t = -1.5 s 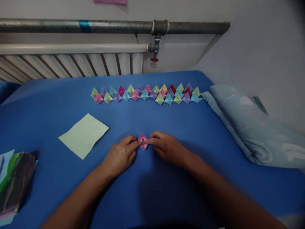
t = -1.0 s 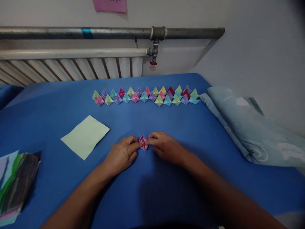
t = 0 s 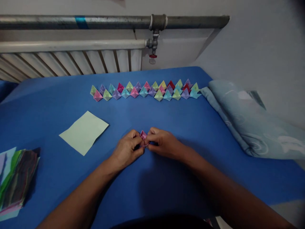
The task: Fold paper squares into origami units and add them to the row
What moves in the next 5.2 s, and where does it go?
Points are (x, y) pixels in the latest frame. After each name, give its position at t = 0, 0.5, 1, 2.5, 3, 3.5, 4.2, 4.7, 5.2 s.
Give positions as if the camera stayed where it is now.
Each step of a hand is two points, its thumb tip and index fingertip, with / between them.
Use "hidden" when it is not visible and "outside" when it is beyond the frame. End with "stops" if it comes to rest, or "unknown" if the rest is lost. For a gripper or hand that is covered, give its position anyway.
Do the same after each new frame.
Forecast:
pink origami unit: (144, 139) (144, 139) (144, 139) (144, 138) (151, 107) (149, 97) stops
left hand: (143, 146)/(144, 148) (138, 137)/(138, 137) (141, 136)/(139, 135) (133, 130)/(134, 132) (133, 130)/(135, 132) stops
right hand: (149, 145)/(147, 147) (149, 138)/(150, 138) (147, 137)/(148, 136) (146, 145)/(147, 149) (154, 111)/(152, 115) (152, 99)/(151, 102) (144, 117)/(143, 119) (144, 112)/(143, 111) (162, 96)/(161, 95)

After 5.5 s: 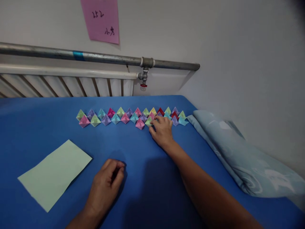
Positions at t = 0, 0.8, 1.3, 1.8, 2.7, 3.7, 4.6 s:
right hand: (151, 125)/(149, 124) (151, 125)/(149, 126) (152, 125)/(150, 126) (151, 125)/(149, 125) (146, 128)/(144, 125) (142, 126)/(141, 125) (125, 155)/(125, 155)

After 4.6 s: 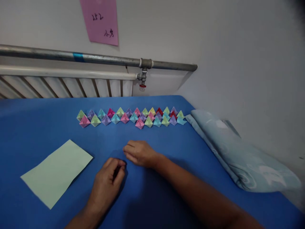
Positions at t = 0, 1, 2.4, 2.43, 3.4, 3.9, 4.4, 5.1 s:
light green paper square: (57, 172) (48, 179) (134, 199) (133, 201) outside outside (120, 227) outside
left hand: (124, 165)/(126, 167) (89, 165)/(88, 150) (106, 171)/(106, 152) (110, 173)/(108, 152) outside/(92, 212) outside/(95, 218) outside/(92, 204) outside
right hand: (126, 154)/(126, 154) (127, 154)/(125, 152) (147, 168)/(142, 149) (147, 169)/(141, 150) outside (142, 224)/(139, 196) (144, 217)/(140, 191) (137, 209)/(137, 206)

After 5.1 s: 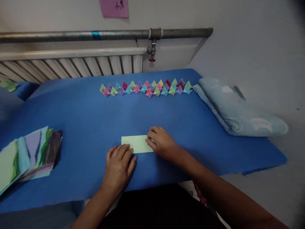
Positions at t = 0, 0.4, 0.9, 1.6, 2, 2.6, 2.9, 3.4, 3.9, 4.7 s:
left hand: (133, 156)/(134, 150) (133, 155)/(134, 150) (141, 162)/(142, 155) (139, 158)/(141, 157) (139, 155)/(138, 157) (137, 154)/(135, 159) (135, 155)/(139, 150) (142, 161)/(140, 153) (142, 157)/(141, 154) (145, 159)/(142, 154)
right hand: (148, 139)/(148, 139) (152, 144)/(150, 140) (153, 150)/(148, 147) (157, 150)/(154, 151) (154, 148)/(155, 150) (153, 148)/(156, 150) (155, 148)/(153, 146) (156, 153)/(150, 147) (154, 151)/(150, 148) (154, 155)/(149, 150)

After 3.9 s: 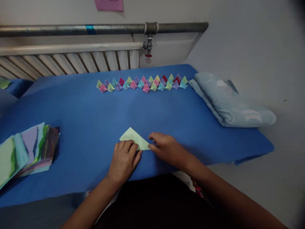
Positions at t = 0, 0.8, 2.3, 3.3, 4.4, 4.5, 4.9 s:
light green paper square: (134, 140) (134, 140) (144, 148) (144, 146) (143, 143) stops
left hand: (140, 150)/(139, 147) (142, 151)/(139, 147) (137, 152)/(142, 151) (141, 154)/(142, 152) (140, 150)/(139, 151) stops
right hand: (151, 143)/(148, 141) (151, 147)/(146, 142) (149, 146)/(143, 140) (163, 149)/(155, 147) (157, 144)/(158, 147) stops

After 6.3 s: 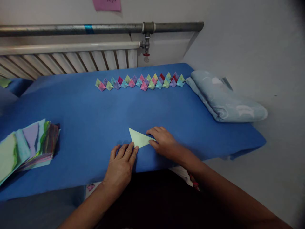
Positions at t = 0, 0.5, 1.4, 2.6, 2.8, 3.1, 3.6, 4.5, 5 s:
light green paper square: (140, 139) (139, 140) (138, 93) (146, 107) (146, 108) (147, 111) (147, 111) (141, 116) (139, 111)
left hand: (127, 158)/(137, 146) (128, 157)/(137, 147) (136, 96)/(135, 102) (140, 106)/(138, 111) (141, 106)/(139, 112) (142, 109)/(139, 114) (140, 105)/(139, 108) (138, 115)/(137, 109) (132, 110)/(133, 108)
right hand: (151, 139)/(146, 135) (149, 140)/(148, 140) (144, 95)/(146, 95) (149, 97)/(149, 94) (149, 102)/(148, 95) (144, 110)/(142, 102) (144, 107)/(145, 106) (143, 112)/(140, 112) (144, 107)/(140, 107)

